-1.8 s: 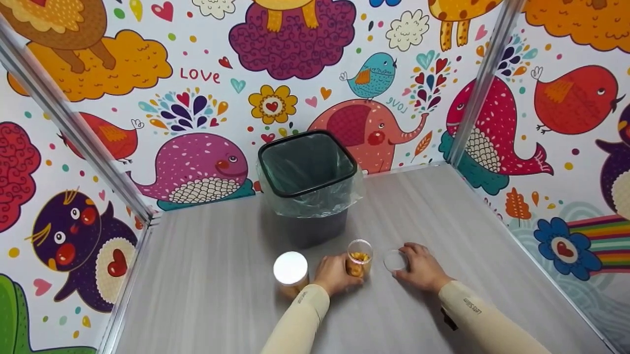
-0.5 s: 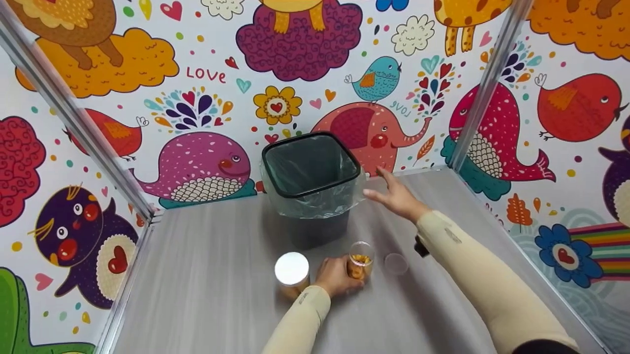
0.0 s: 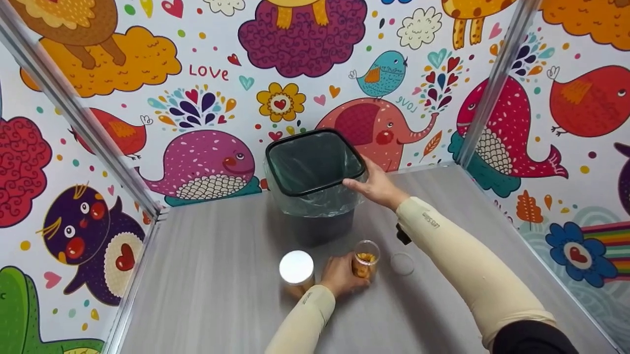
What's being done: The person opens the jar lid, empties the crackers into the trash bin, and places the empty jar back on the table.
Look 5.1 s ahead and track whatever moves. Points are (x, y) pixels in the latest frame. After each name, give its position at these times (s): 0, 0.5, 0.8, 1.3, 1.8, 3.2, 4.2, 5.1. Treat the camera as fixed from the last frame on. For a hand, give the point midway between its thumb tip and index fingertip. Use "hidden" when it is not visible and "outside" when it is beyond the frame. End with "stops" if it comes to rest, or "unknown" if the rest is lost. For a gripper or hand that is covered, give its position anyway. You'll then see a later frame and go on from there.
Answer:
clear open plastic jar: (365, 260) (364, 261) (367, 265) (309, 229) (255, 169) (285, 162) (293, 166) (285, 154)
bunch of orange crackers: (363, 265) (362, 266) (366, 270) (310, 231) (255, 171) (287, 165) hidden hidden
left hand: (363, 278) (365, 279) (371, 282) (318, 240) (259, 180) (269, 164) (281, 153) (269, 156)

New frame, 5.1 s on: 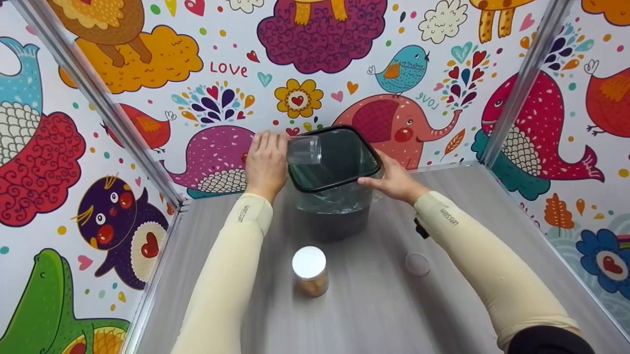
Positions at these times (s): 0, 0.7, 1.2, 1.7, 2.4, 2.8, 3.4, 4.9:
clear open plastic jar: (300, 150) (315, 163) (350, 208) (380, 266) stops
left hand: (284, 152) (312, 172) (354, 218) (383, 275) (383, 279) (382, 279) (375, 282) (304, 280)

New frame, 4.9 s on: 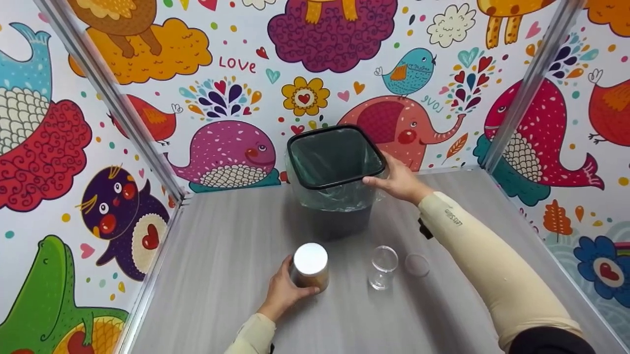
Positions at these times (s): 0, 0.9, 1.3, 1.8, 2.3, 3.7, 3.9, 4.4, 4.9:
right hand: (369, 169) (368, 169) (379, 169) (334, 243) (322, 268) (309, 264) stops

